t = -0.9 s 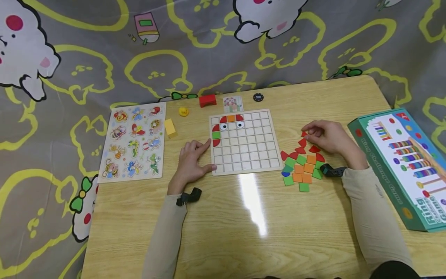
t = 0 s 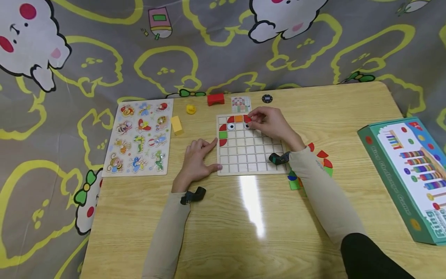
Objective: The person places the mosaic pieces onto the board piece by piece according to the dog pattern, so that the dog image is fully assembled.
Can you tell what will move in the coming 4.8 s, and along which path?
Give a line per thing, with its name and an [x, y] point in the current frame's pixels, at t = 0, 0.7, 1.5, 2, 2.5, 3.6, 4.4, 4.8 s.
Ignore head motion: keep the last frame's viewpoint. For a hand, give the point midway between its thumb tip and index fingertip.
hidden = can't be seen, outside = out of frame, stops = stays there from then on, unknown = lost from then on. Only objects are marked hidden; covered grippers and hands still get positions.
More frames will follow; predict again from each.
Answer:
small red triangle tile: [247, 120] [240, 127] stops
red quarter-circle tile: [311, 146] [311, 146] [311, 146] [312, 146] [306, 142] [291, 133] [252, 132] [249, 133]
right hand: [256, 121] [246, 127] [294, 123] [320, 145] [313, 141] [297, 133] [259, 133] [256, 134]

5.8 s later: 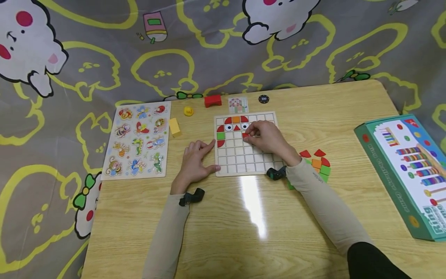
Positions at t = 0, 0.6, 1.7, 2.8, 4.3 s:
red quarter-circle tile: [305, 153] [305, 153] [305, 153] [295, 135] [246, 141]
right hand: [253, 136] [252, 136] [292, 131] [301, 136] [254, 140]

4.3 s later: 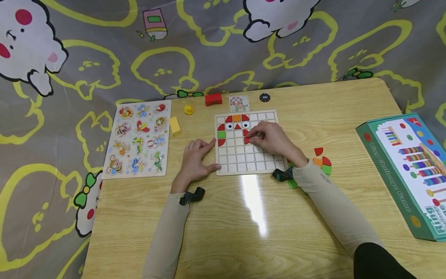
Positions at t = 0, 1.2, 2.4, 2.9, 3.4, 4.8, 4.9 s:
red quarter-circle tile: [318, 151] [320, 147] [238, 129] [230, 134] stops
red quarter-circle tile: [299, 158] [299, 158] [299, 158] [299, 158] [299, 158] [297, 148] [294, 141]
right hand: [255, 139] [321, 147] [245, 128] [236, 132] [236, 134] [300, 147] [296, 141]

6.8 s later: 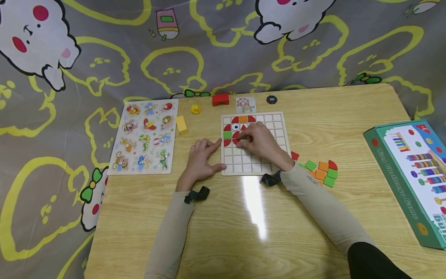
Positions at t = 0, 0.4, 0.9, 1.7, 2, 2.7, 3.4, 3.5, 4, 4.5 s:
orange square tile: [323, 166] [323, 166] [324, 166] [324, 165] [324, 165] [309, 139] [246, 141] stops
right hand: [244, 142] [291, 144] [316, 162] [327, 163] [326, 163] [311, 140] [252, 142] [251, 143] [252, 142] [310, 150]

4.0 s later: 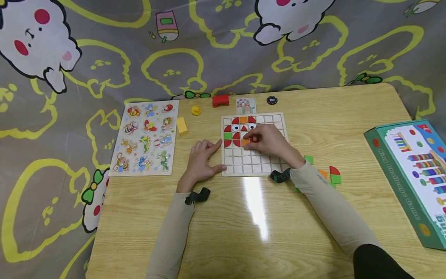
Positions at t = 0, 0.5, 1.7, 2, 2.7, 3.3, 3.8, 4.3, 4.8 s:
green square tile: [309, 160] [309, 160] [260, 145] [246, 152] stops
right hand: [252, 143] [310, 151] [267, 147] [253, 153] [256, 152] [255, 152] [257, 151] [305, 163] [308, 170]

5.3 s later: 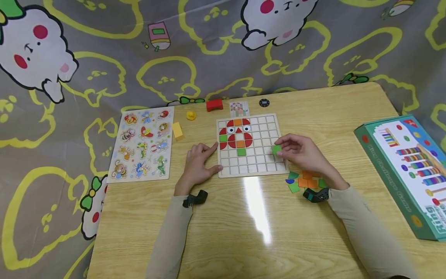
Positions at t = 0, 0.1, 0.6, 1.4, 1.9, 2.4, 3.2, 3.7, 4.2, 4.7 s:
green square tile: [277, 150] [268, 149] [244, 158] stops
green square tile: [328, 176] [328, 176] [328, 176] [328, 176] [328, 176] [330, 179] [266, 159] [245, 168] stops
right hand: [283, 149] [275, 150] [250, 160] [259, 158] [329, 171] [337, 178] [273, 160] [251, 170] [250, 170] [297, 164]

